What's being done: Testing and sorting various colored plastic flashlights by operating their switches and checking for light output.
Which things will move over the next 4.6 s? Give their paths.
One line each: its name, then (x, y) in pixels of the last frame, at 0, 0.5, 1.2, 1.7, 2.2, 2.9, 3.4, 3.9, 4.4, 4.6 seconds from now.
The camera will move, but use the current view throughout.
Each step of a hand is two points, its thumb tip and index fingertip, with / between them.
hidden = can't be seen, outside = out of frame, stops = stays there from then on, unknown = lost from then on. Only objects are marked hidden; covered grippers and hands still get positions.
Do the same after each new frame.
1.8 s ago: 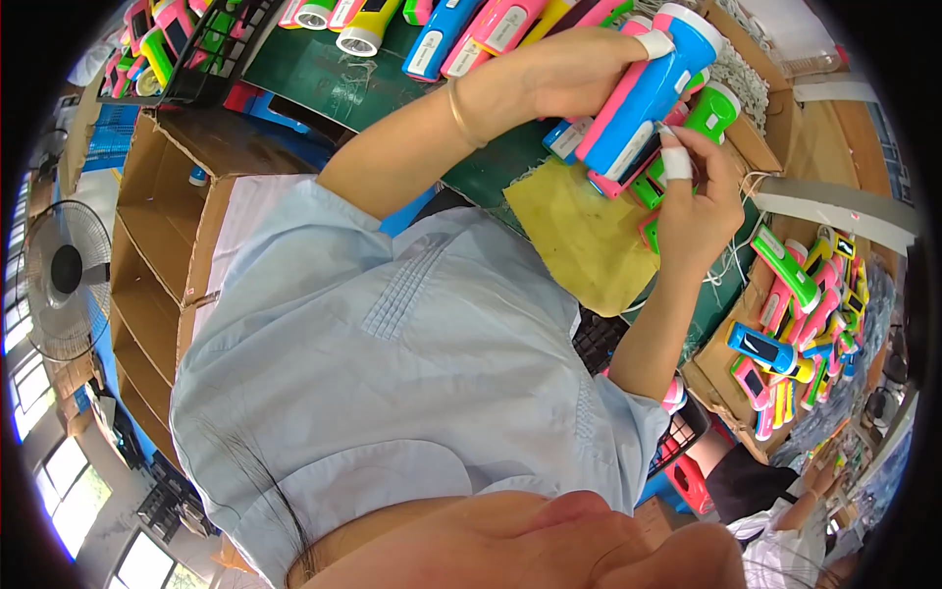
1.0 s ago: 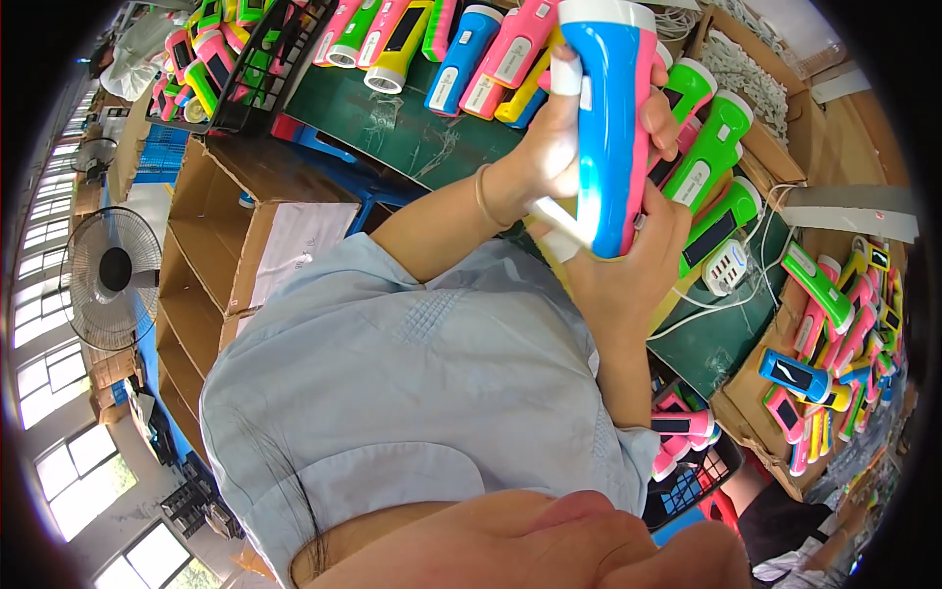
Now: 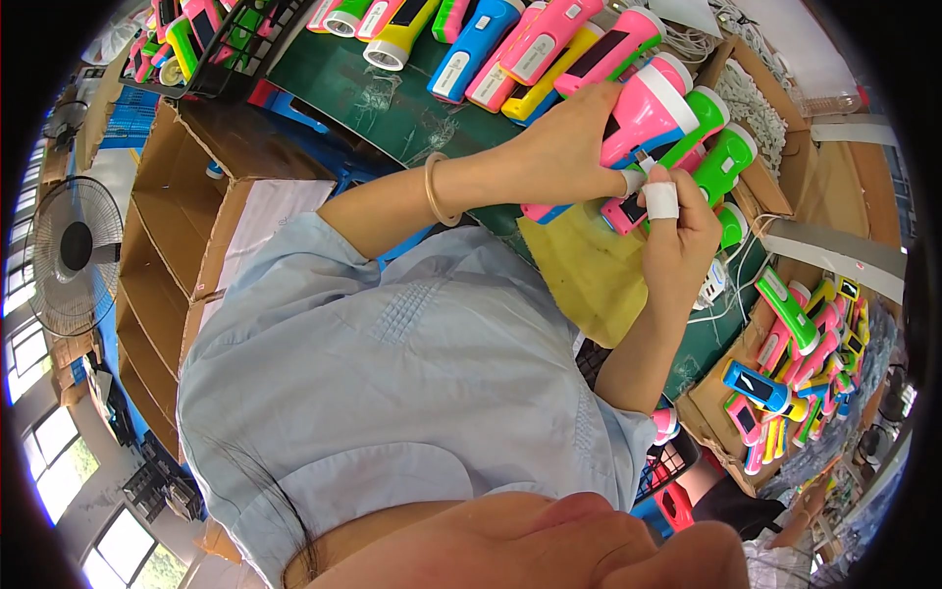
blue and pink flashlight: (615, 140) (617, 158) (630, 146) outside hidden hidden hidden hidden hidden hidden
yellow and pink flashlight: hidden hidden hidden outside outside outside outside (674, 146) (615, 212) (645, 199)
white charging cable: (648, 163) (646, 180) (654, 180) hidden hidden hidden (701, 222) (680, 273) (653, 326) (668, 329)
left hand: (632, 184)/(621, 102) (635, 194)/(615, 121) (633, 188)/(622, 106) unknown
right hand: (647, 174)/(645, 185) (649, 161)/(649, 186) (661, 167)/(651, 178) (754, 295)/(761, 273) (711, 205)/(714, 193) (697, 111)/(697, 99) (694, 239)/(697, 211) (662, 190)/(664, 178) (601, 264)/(614, 236) (631, 276)/(631, 254)

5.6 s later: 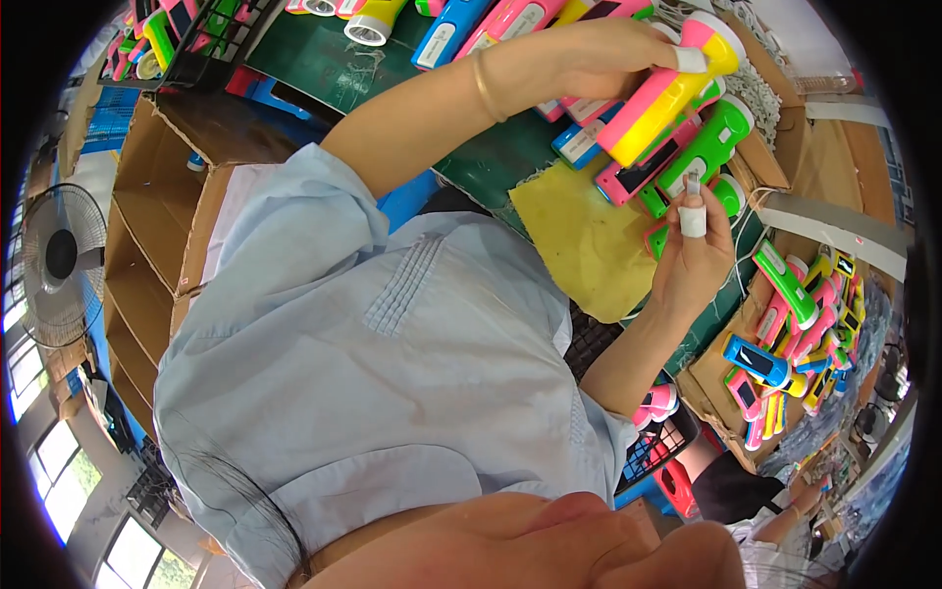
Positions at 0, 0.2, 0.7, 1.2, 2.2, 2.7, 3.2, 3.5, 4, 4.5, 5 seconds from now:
yellow and pink flashlight: (667, 94) (648, 122) (653, 134) (653, 133) (674, 102) (688, 108) outside hidden hidden hidden hidden
white charging cable: (693, 180) (660, 159) (668, 257) (661, 273) (693, 137) (692, 147) (673, 255) (676, 241) (681, 217) (685, 194) (668, 213)
left hand: (705, 71)/(689, 64) (698, 105)/(689, 109) (627, 36)/(693, 102) (653, 76)/(680, 115) (677, 151)/(677, 84) (672, 148)/(678, 69) outside unknown
right hand: (687, 196)/(689, 179) (671, 176)/(678, 160) (567, 266)/(565, 246) (594, 177)/(625, 176) (695, 145)/(687, 157) (693, 149)/(678, 161) (676, 251)/(651, 260) (695, 231)/(676, 231) (702, 189)/(689, 211) (680, 214)/(694, 185) (707, 211)/(681, 170)

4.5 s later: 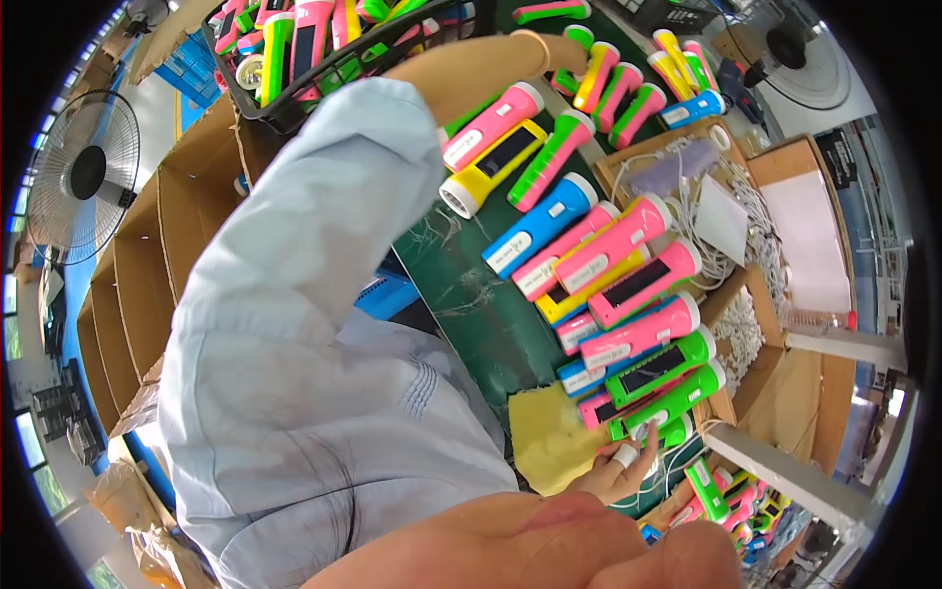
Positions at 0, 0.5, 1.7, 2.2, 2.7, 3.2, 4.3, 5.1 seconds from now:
pink flashlight with green back: (570, 62) (667, 287) (620, 409) (613, 434) (596, 405) (580, 428) (586, 411) (657, 343)
white charging cable: (642, 433) (620, 453) hidden (693, 460) (610, 434) (654, 400) (644, 438) (644, 425)
left hand: (584, 76)/(571, 66) (594, 246)/(644, 239) (739, 47)/(726, 40) (586, 437)/(643, 416) (636, 380)/(625, 398) (581, 457)/(596, 411) (627, 408)/(622, 400) (707, 345)/(701, 317)
right hand: (631, 448)/(652, 427) (649, 463)/(646, 420) (655, 463)/(677, 447) (615, 467)/(683, 438) (572, 442)/(594, 425) (644, 412)/(641, 403) (630, 449)/(632, 432) (639, 429)/(646, 422)

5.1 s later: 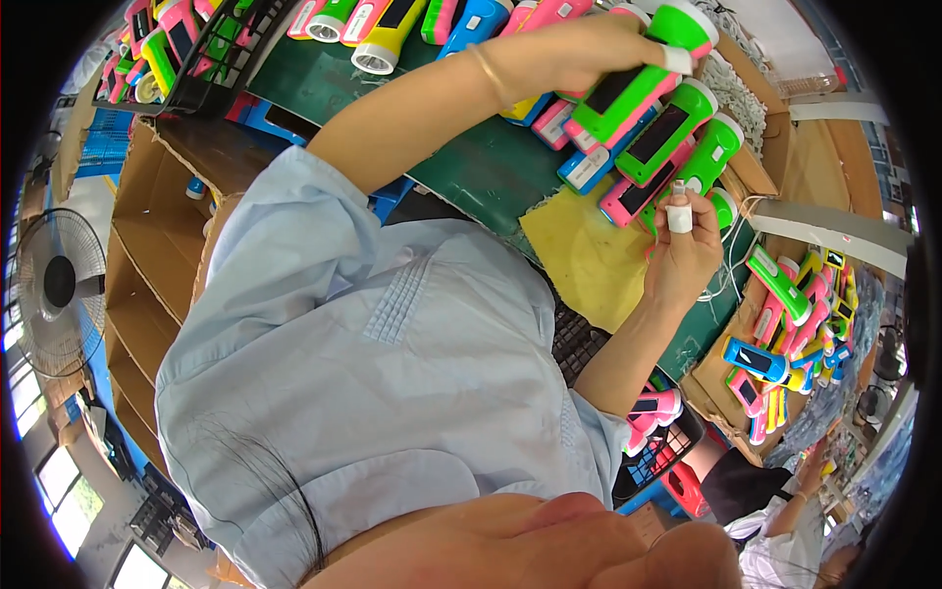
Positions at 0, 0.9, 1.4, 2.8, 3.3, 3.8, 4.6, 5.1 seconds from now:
pink flashlight with green back: (639, 81) (589, 116) (608, 126) outside hidden hidden hidden hidden
yellow and pink flashlight: outside outside outside outside outside outside (686, 343) (596, 164)
white charging cable: (679, 191) (631, 247) (628, 193) hidden hidden (702, 230) (685, 274) (672, 303)
left hand: (694, 70)/(677, 62) (536, 22)/(650, 74) (648, 129)/(641, 97) unknown
right hand: (675, 197)/(679, 188) (535, 276)/(526, 261) (610, 197)/(617, 166) (752, 262)/(727, 266) (720, 220)/(696, 229) (699, 240)/(707, 214) (771, 348)/(756, 258) (632, 214)/(639, 194)

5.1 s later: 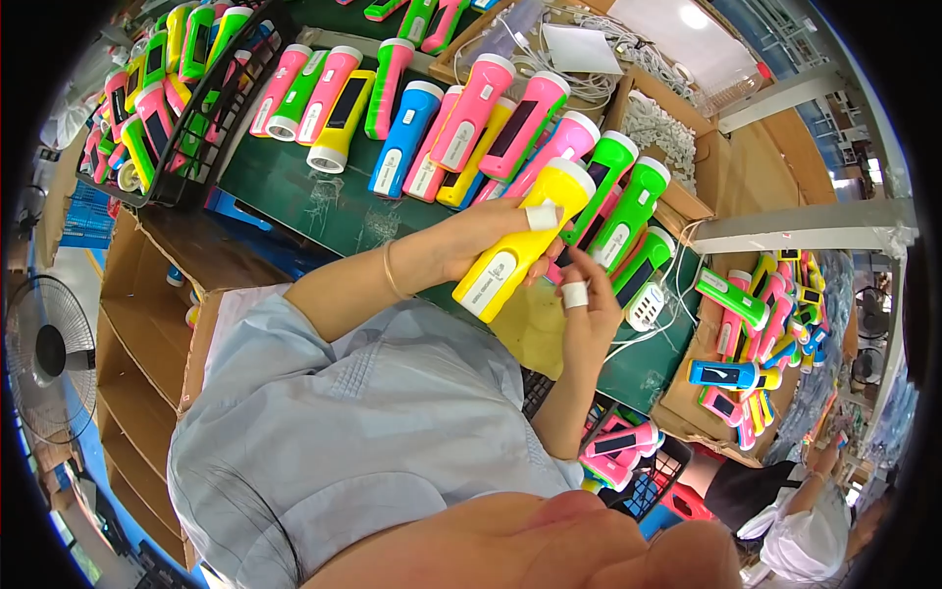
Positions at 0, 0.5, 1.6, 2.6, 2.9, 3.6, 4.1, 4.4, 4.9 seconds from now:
yellow and pink flashlight: (523, 240) (550, 162) (517, 208) (523, 221) (518, 220) (557, 208) (595, 233) (770, 354) (757, 344)
green flashlight with pink back: (418, 19) hidden hidden hidden hidden hidden hidden (407, 19) outside
white charging cable: (618, 346) (618, 275) (581, 305) (562, 226) (551, 226) (594, 239) hidden hidden hidden
left hand: (558, 210)/(566, 227) (578, 155)/(561, 113) (484, 125)/(557, 163) (543, 254)/(532, 148) (541, 256)/(529, 188) (545, 129)/(580, 153) (599, 123)/(621, 155) (413, 17)/(398, 17) (457, 9)/outside
right hand: (568, 274)/(573, 254) (617, 276)/(603, 259) (478, 330)/(481, 301) (570, 236)/(562, 247) (554, 230)/(563, 251) (548, 254)/(576, 238) (604, 244)/(585, 236) (756, 334)/(757, 336) (736, 305)/(737, 279)

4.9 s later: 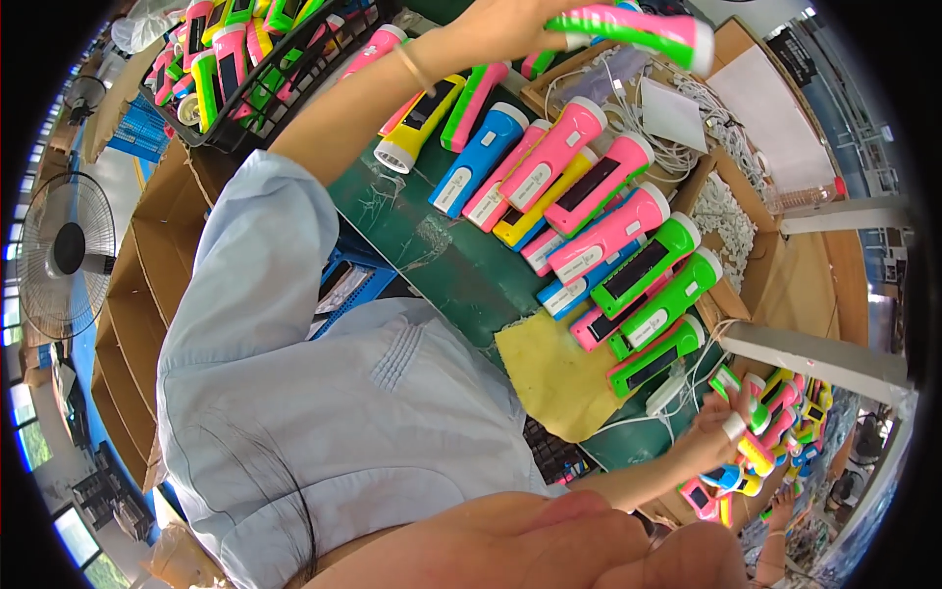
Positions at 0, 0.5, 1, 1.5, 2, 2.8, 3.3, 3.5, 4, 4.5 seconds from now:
green flashlight with pink back: (630, 32) (588, 355) (585, 314) (617, 276) (623, 244) (581, 261) (575, 256) (576, 265) (585, 257) (522, 47)
white charging cable: hidden (681, 317) (610, 333) (634, 344) (629, 298) (617, 396) (615, 319) (624, 310) (605, 275) (701, 354)
left hand: (572, 44)/(599, 6) (548, 328)/(583, 346) (631, 306)/(627, 308) (643, 265)/(645, 250) (650, 209)/(662, 224) (557, 173)/(631, 226) (602, 279)/(605, 232) (595, 289)/(612, 218) (587, 294)/(590, 220) (548, 84)/(507, 22)
right hand: (742, 413)/(750, 388) (662, 348)/(659, 345) (617, 345)/(625, 326) (633, 352)/(636, 332) (626, 309)/(632, 300) (515, 345)/(554, 322) (604, 325)/(598, 315) (619, 315)/(605, 314) (604, 288)/(606, 303) (699, 359)/(680, 354)

